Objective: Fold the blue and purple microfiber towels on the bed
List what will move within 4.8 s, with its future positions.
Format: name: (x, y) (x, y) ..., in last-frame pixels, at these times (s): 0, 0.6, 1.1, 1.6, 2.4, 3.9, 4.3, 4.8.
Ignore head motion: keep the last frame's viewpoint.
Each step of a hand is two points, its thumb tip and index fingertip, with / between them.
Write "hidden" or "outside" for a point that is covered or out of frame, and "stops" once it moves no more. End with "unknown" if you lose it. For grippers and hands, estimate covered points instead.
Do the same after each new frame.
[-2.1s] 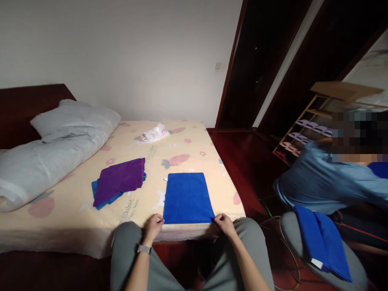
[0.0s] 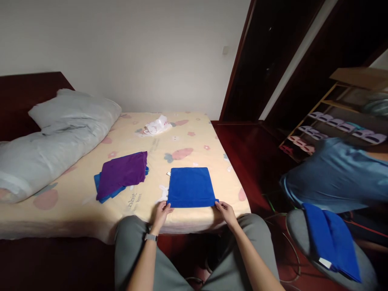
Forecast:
blue microfiber towel: (191, 188) (192, 195) (192, 158) (191, 158) (193, 187) (193, 192) stops
left hand: (170, 202)/(169, 203) (166, 200)/(165, 205) (168, 131)/(166, 133) (170, 166)/(170, 166) (171, 204)/(170, 206) (171, 205)/(170, 204) (171, 206)/(170, 204) (184, 214)/(186, 204)
right hand: (216, 201)/(216, 206) (224, 201)/(222, 204) (222, 133)/(221, 139) (216, 166)/(214, 170) (218, 203)/(218, 208) (217, 203)/(218, 206) (217, 204)/(218, 206) (215, 205)/(214, 200)

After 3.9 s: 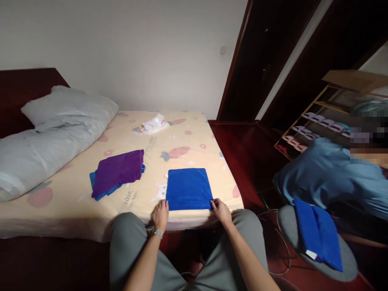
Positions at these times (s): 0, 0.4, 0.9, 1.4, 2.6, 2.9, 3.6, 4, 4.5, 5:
left hand: (166, 202)/(166, 202) (167, 203)/(166, 201) (179, 210)/(181, 201) (177, 217)/(180, 204) (164, 209)/(169, 203) (163, 203)/(166, 199) stops
right hand: (212, 200)/(212, 202) (212, 201)/(212, 203) (209, 202)/(209, 197) (194, 216)/(193, 202) (213, 205)/(211, 201) (214, 203)/(212, 200) (213, 200)/(211, 199) (212, 202)/(210, 201) stops

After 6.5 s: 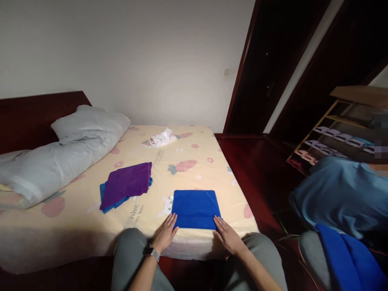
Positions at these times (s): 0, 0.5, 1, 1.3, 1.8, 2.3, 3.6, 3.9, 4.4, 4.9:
left hand: (178, 228)/(178, 215) (171, 227)/(176, 218) (171, 223)/(175, 217) (172, 218)/(173, 213) (171, 218)/(173, 213) (170, 220)/(170, 217) (170, 221)/(173, 213) (174, 222)/(178, 212) (186, 232)/(190, 219) (170, 226)/(177, 216)
right hand: (215, 233)/(212, 219) (220, 230)/(213, 217) (221, 225)/(217, 216) (221, 220)/(219, 214) (222, 217)/(220, 215) (221, 220)/(219, 219) (221, 219)/(221, 220) (222, 220)/(222, 215) (205, 231)/(203, 216) (225, 231)/(219, 215)

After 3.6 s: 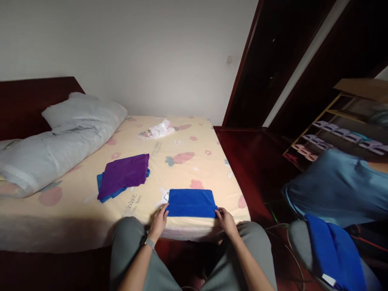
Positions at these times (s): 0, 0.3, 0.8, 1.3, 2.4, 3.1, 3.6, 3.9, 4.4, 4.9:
blue microfiber towel: (192, 203) (192, 202) (192, 202) (191, 202) (192, 195) (191, 193) (191, 189) (191, 185) (195, 189) (202, 219)
left hand: (167, 210)/(169, 203) (170, 211)/(174, 202) (182, 220)/(186, 208) (166, 215)/(174, 206) (170, 200)/(168, 195) (179, 201)/(182, 192) (171, 189)/(173, 188) (175, 184)/(173, 186) (174, 186)/(172, 186) (173, 214)/(170, 210)
right hand: (216, 209)/(216, 209) (217, 210)/(217, 205) (200, 219)/(199, 205) (219, 219)/(215, 205) (214, 201)/(214, 197) (207, 201)/(205, 191) (213, 192)/(211, 189) (211, 186)/(213, 189) (218, 190)/(223, 194) (231, 221)/(229, 221)

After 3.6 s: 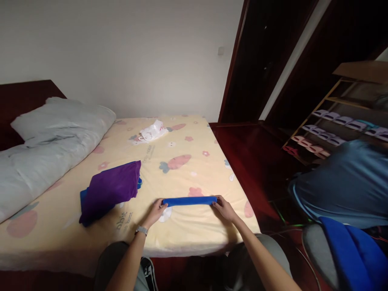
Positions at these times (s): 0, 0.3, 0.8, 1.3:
blue microfiber towel: (189, 200) (189, 196) (193, 202) (204, 242)
left hand: (166, 204)/(168, 201) (170, 196)/(169, 199) (168, 201)/(167, 201) (169, 238)/(166, 231)
right hand: (214, 202)/(212, 199) (211, 195)/(214, 198) (221, 202)/(227, 206) (240, 245)/(237, 244)

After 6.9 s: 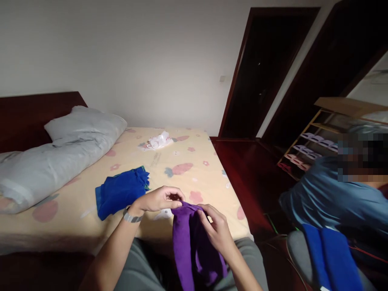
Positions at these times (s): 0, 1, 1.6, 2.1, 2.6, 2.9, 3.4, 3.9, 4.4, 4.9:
purple microfiber towel: (195, 242) (204, 242) (200, 225) (189, 244) (195, 233) (195, 216) (191, 218) (194, 217) (191, 213) (191, 214)
stack of blue towels: (122, 191) (122, 191) (122, 191) (122, 191) (122, 191) (122, 191) (126, 187) (120, 183) (121, 186) (121, 186)
left hand: (183, 205)/(186, 204) (186, 216)/(189, 209) (145, 212)/(151, 204) (107, 237)/(113, 225) (129, 196)/(127, 202) (158, 180)/(157, 184) (147, 201)/(146, 199) (143, 183)/(142, 187) (149, 186)/(148, 188) (154, 181)/(149, 185)
right hand: (199, 212)/(194, 210) (221, 221)/(215, 215) (256, 223)/(246, 209) (280, 236)/(277, 230) (264, 215)/(262, 212) (223, 185)/(226, 187) (222, 189)/(224, 189) (227, 185)/(231, 185) (239, 203)/(240, 210) (237, 196)/(237, 199)

